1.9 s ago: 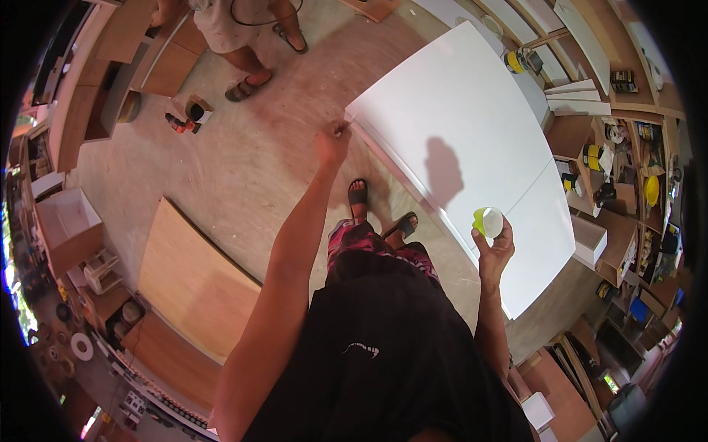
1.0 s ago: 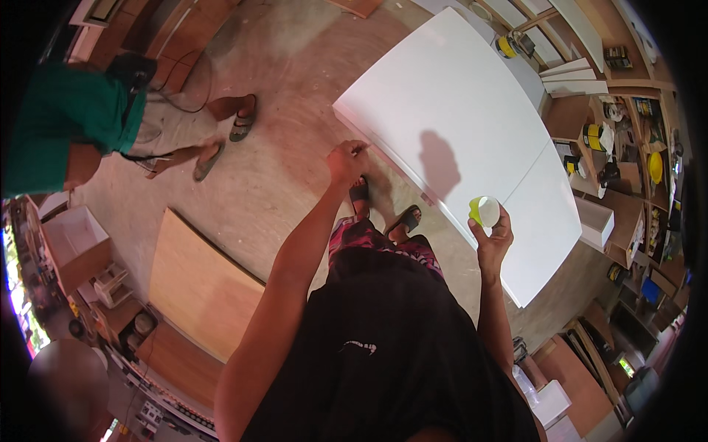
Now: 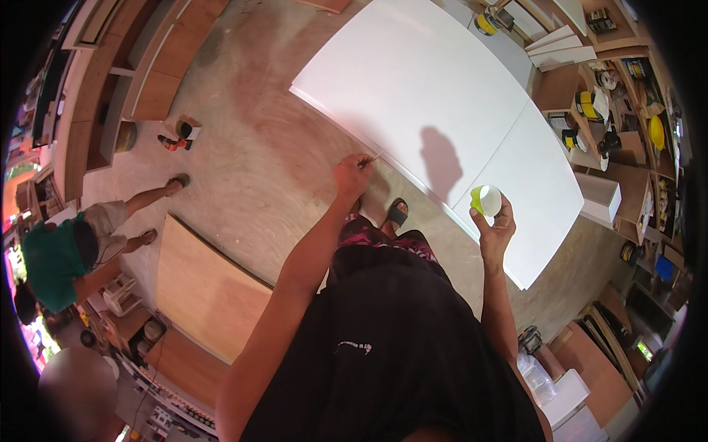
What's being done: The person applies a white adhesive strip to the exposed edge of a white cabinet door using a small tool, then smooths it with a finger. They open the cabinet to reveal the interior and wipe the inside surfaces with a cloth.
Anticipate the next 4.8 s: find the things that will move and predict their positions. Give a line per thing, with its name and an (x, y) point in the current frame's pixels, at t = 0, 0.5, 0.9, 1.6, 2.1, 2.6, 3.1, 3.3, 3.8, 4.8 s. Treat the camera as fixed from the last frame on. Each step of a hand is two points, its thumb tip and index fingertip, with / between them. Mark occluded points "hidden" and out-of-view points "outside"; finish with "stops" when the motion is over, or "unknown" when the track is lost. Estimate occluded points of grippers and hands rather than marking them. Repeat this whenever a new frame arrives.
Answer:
small lime-green paper cup: (487, 200) (500, 219) (503, 225) (511, 234) (510, 236) (510, 237) (509, 236) (509, 234) (504, 231) (482, 195)
small thin wooden brush: (370, 161) (386, 170) (400, 183) (408, 187) (419, 197) (431, 209) (424, 199) (398, 177) (392, 170) (324, 123)
left hand: (367, 162)/(365, 156) (382, 173)/(380, 166) (400, 188)/(397, 181) (411, 195)/(407, 188) (419, 204)/(417, 198) (428, 214)/(427, 208) (421, 206)/(419, 199) (398, 183)/(395, 178) (391, 177)/(389, 171) (327, 128)/(323, 125)
right hand: (472, 210)/(491, 191) (486, 227)/(505, 209) (490, 234)/(508, 217) (500, 242)/(517, 225) (499, 244)/(515, 227) (499, 244)/(515, 227) (498, 244)/(514, 227) (497, 242)/(513, 226) (493, 239)/(509, 222) (470, 205)/(487, 186)

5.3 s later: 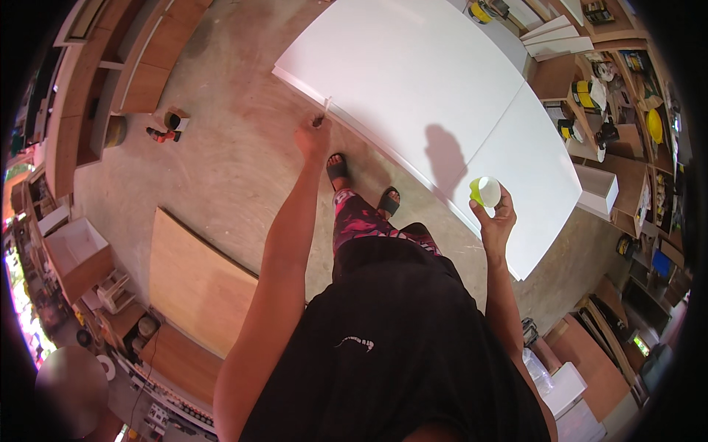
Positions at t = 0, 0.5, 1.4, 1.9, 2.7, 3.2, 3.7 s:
small lime-green paper cup: (486, 192) (496, 205) (503, 213) (508, 217) (506, 215) (492, 194) (448, 116)
small thin wooden brush: (323, 113) (371, 152) (374, 150) (407, 184) (414, 192) (296, 115) (290, 93)
left hand: (326, 120)/(323, 116) (373, 157)/(370, 152) (376, 158)/(372, 153) (408, 188)/(405, 182) (416, 195)/(413, 188) (299, 123)/(295, 120) (291, 98)/(286, 94)
right hand: (473, 201)/(490, 182) (483, 213)/(500, 194) unknown

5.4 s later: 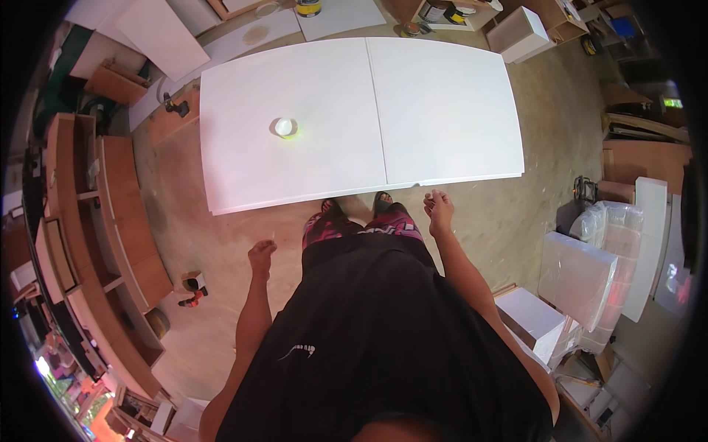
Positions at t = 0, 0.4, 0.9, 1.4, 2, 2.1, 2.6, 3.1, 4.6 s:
small thin wooden brush: (270, 240) (304, 245) (392, 200) (404, 192) (409, 179) (407, 177) (414, 187) (460, 214) (429, 171)
white hinged cabinet door: (450, 110) (450, 110) (450, 110) (450, 110) (443, 98) (442, 97) (444, 97) (455, 97) (567, 92)
left hand: (274, 245)/(273, 242) (307, 247)/(305, 244) (396, 206)/(394, 199) (411, 194)/(408, 191) (414, 182)/(411, 179) (413, 179)/(409, 177) (418, 184)/(413, 179) (470, 221)/(467, 212) (430, 179)/(430, 167)
right hand: (437, 191)/(435, 193) (436, 145)/(434, 149) (396, 56)/(398, 41) (371, 40)/(371, 27) (364, 32)/(369, 31) (362, 32)/(369, 31) (356, 39)/(373, 21) (396, 9)/outside (589, 6)/(596, 2)

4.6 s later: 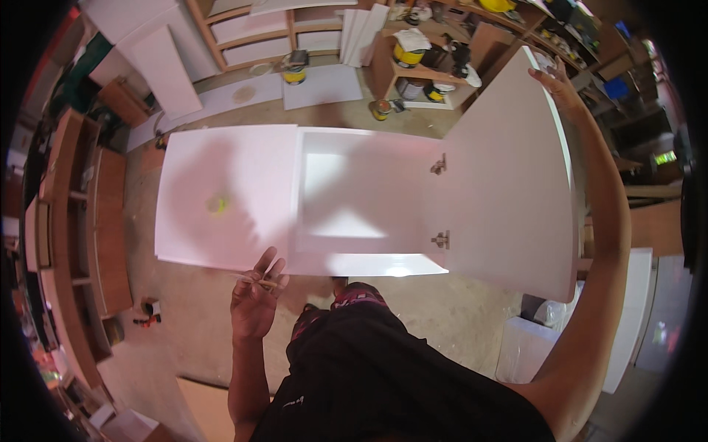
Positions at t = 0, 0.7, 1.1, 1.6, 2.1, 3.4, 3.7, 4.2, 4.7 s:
small thin wooden brush: (257, 281) (258, 267) (252, 268) (215, 286) (142, 340) (85, 186) (103, 139) (153, 70) (223, 45)
left hand: (255, 288)/(259, 277) (259, 276)/(263, 265) (253, 278)/(256, 266) (218, 297)/(217, 280) (145, 346)/(142, 338) (83, 189)/(86, 183) (100, 141)/(105, 136) (150, 69)/(156, 69) (221, 44)/(225, 47)
right hand: (533, 67)/(553, 60) (563, 100)/(575, 96) (540, 109)/(567, 67) (419, 223)/(421, 172) (246, 236)/(214, 232) (167, 213)/(163, 222) (177, 202)/(174, 206) (191, 151)/(192, 153) (193, 175)/(194, 175)

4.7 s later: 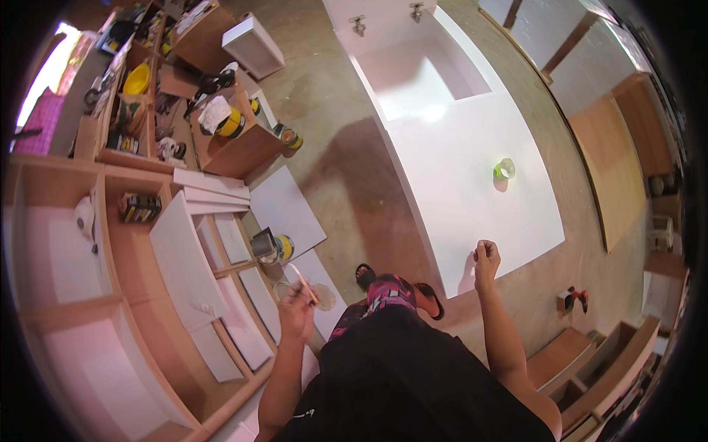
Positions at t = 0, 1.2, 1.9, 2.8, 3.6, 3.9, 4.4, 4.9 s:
small thin wooden brush: (304, 284) (360, 59) (370, 26) (374, 29) (371, 30) (369, 30) (360, 34) (375, 39)
left hand: (304, 288)/(305, 281) (356, 61)/(361, 60) (364, 27)/(370, 29) (369, 30)/(375, 32) (366, 32)/(371, 33) (364, 32)/(370, 34) (355, 35)/(361, 35) (371, 41)/(376, 42)
right hand: (480, 242)/(477, 244) (414, 134)/(426, 142) (421, 134)/(429, 150) (422, 134)/(435, 149) (407, 142)/(424, 156) (404, 141)/(425, 155) (441, 119)/(463, 126) (488, 147)/(477, 157)

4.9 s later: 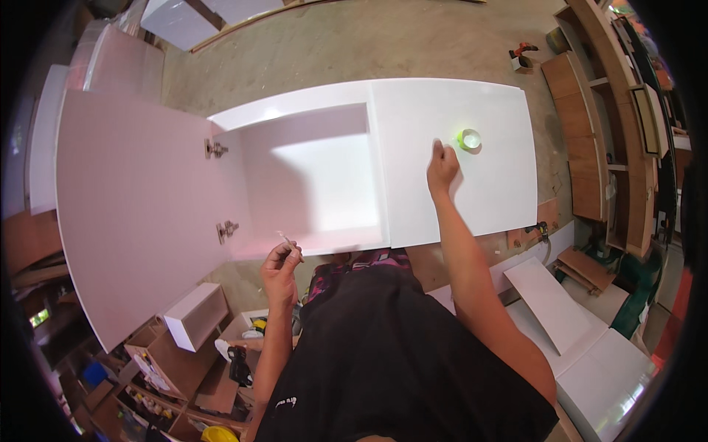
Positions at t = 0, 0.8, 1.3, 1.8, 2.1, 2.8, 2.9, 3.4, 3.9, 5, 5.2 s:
small lime-green paper cup: (469, 139) (439, 159) (360, 260) (358, 290) (380, 297) (419, 296) (424, 296) (432, 290) (421, 268) (438, 186) (438, 186)
small thin wooden brush: (290, 245) (349, 194) (343, 250) (342, 279) (363, 292) (399, 304) (401, 304) (403, 291) (387, 261) (320, 215) (324, 219)
left hand: (295, 252)/(293, 245) (343, 206)/(344, 196) (347, 254)/(347, 248) (352, 282)/(348, 275) (369, 295)/(372, 289) (389, 308)/(392, 303) (391, 306)/(394, 302) (398, 293)/(395, 286) (377, 257)/(374, 257) (306, 213)/(308, 213) (310, 216)/(312, 216)
right hand: (435, 142)/(438, 156) (422, 164)/(444, 152) (350, 264)/(369, 246) (348, 289)/(368, 273) (367, 297)/(387, 280) (405, 297)/(426, 282) (410, 296)/(431, 282) (417, 292)/(440, 276) (407, 272)/(431, 254) (404, 246)/(434, 242) (398, 247)/(430, 244)

